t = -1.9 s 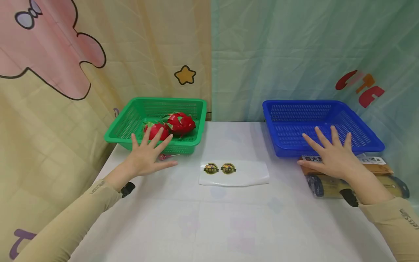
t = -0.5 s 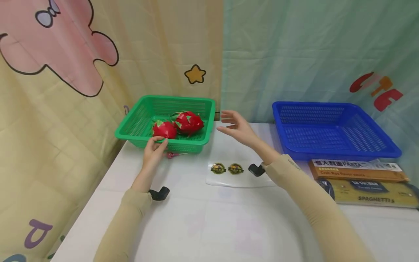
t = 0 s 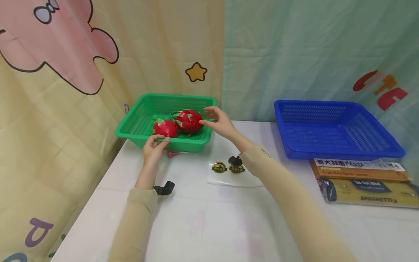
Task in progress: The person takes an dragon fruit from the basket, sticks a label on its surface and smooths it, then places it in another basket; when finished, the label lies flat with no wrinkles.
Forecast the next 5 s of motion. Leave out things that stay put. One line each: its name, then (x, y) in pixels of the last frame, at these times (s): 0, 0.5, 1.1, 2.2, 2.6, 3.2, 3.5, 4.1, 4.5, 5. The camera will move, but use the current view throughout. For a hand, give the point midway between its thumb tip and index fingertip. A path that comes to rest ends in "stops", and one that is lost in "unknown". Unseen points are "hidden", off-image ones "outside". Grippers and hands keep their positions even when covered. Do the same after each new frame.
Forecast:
red dragon fruit: (189, 122) (189, 122) (189, 122) (189, 122) (190, 124) (191, 125) (191, 117) (213, 121) (228, 151) (240, 181)
left hand: (164, 138) (164, 137) (164, 138) (164, 138) (164, 138) (164, 138) (164, 138) (162, 136) (180, 134) (225, 187)
right hand: (200, 115) (192, 114) (189, 115) (188, 119) (189, 122) (188, 120) (189, 110) (213, 110) (231, 137) (248, 168)

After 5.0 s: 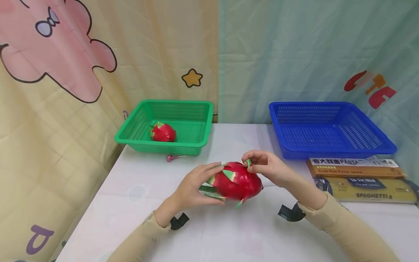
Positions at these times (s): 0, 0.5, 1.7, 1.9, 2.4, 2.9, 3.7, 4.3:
red dragon fruit: (237, 181) (235, 197) (234, 201) stops
left hand: (222, 187) (226, 200) (225, 206) (224, 203) (216, 200) (211, 164) (218, 164) (217, 165)
right hand: (244, 168) (240, 187) (248, 198) (248, 198) (251, 195) (244, 164) (236, 164) (234, 166)

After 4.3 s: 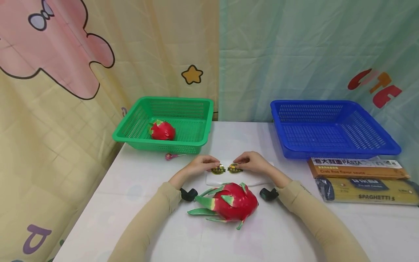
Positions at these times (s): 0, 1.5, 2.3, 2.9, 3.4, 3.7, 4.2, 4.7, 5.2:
red dragon fruit: (234, 202) (235, 202) (235, 192) (234, 189) stops
round black and gold label: (235, 168) (251, 172) (241, 188) (240, 182) (238, 183) (237, 182) (236, 180) (236, 181) (237, 183)
left hand: (217, 164) (231, 210) (230, 190) (228, 183) (228, 183) (228, 183) (235, 180) (236, 181) (233, 175)
right hand: (234, 166) (252, 169) (243, 184) (240, 179) (237, 180) (236, 178) (232, 176) stops

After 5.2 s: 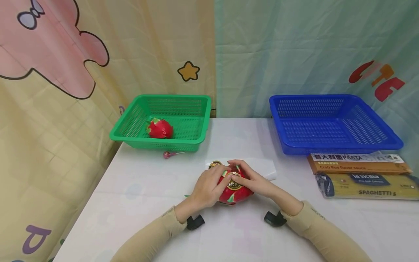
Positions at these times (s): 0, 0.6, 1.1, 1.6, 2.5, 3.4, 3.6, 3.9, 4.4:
red dragon fruit: (233, 186) (233, 187) (233, 188) (232, 190) (234, 194) (233, 196) stops
round black and gold label: (234, 182) (234, 182) (235, 185) (235, 187) (238, 193) (239, 198) stops
left hand: (230, 174) (228, 174) (231, 177) (231, 176) (235, 188) (235, 191) (233, 190) (233, 191) (236, 192)
right hand: (229, 172) (231, 173) (232, 170) (232, 174) (234, 183) (239, 186) (240, 185) (239, 187) (240, 191)

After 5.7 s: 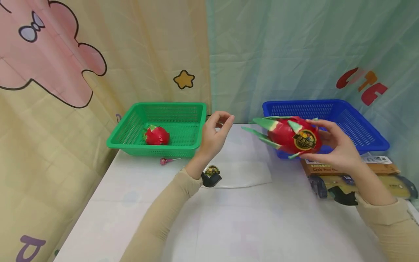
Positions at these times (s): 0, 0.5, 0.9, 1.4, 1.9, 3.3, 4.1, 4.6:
red dragon fruit: (294, 135) (310, 119) (306, 127) (303, 131) (300, 134) stops
round black and gold label: (305, 140) (316, 120) (309, 127) (306, 129) (304, 137) (300, 140) stops
left hand: (233, 119) (273, 138) (277, 143) (277, 143) (273, 143) (148, 116) (151, 123) (153, 119)
right hand: (308, 139) (319, 118) (313, 126) (309, 129) (305, 127) (196, 143) stops

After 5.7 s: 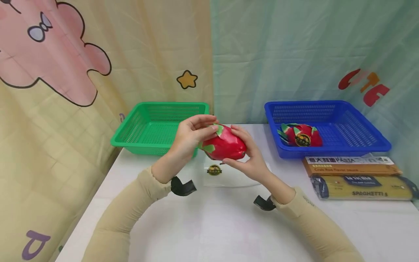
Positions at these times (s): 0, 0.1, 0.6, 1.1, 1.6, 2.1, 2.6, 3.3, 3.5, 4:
red dragon fruit: (223, 143) (228, 151) (237, 181) (235, 201) (232, 200) (232, 200) (232, 206) stops
left hand: (215, 121) (219, 126) (227, 181) (225, 195) (221, 195) (217, 195) (210, 199) (204, 174) (205, 166) (207, 166)
right hand: (227, 146) (232, 152) (244, 177) (239, 199) (240, 196) (241, 196) (242, 199) (237, 179) (228, 167) (219, 163)

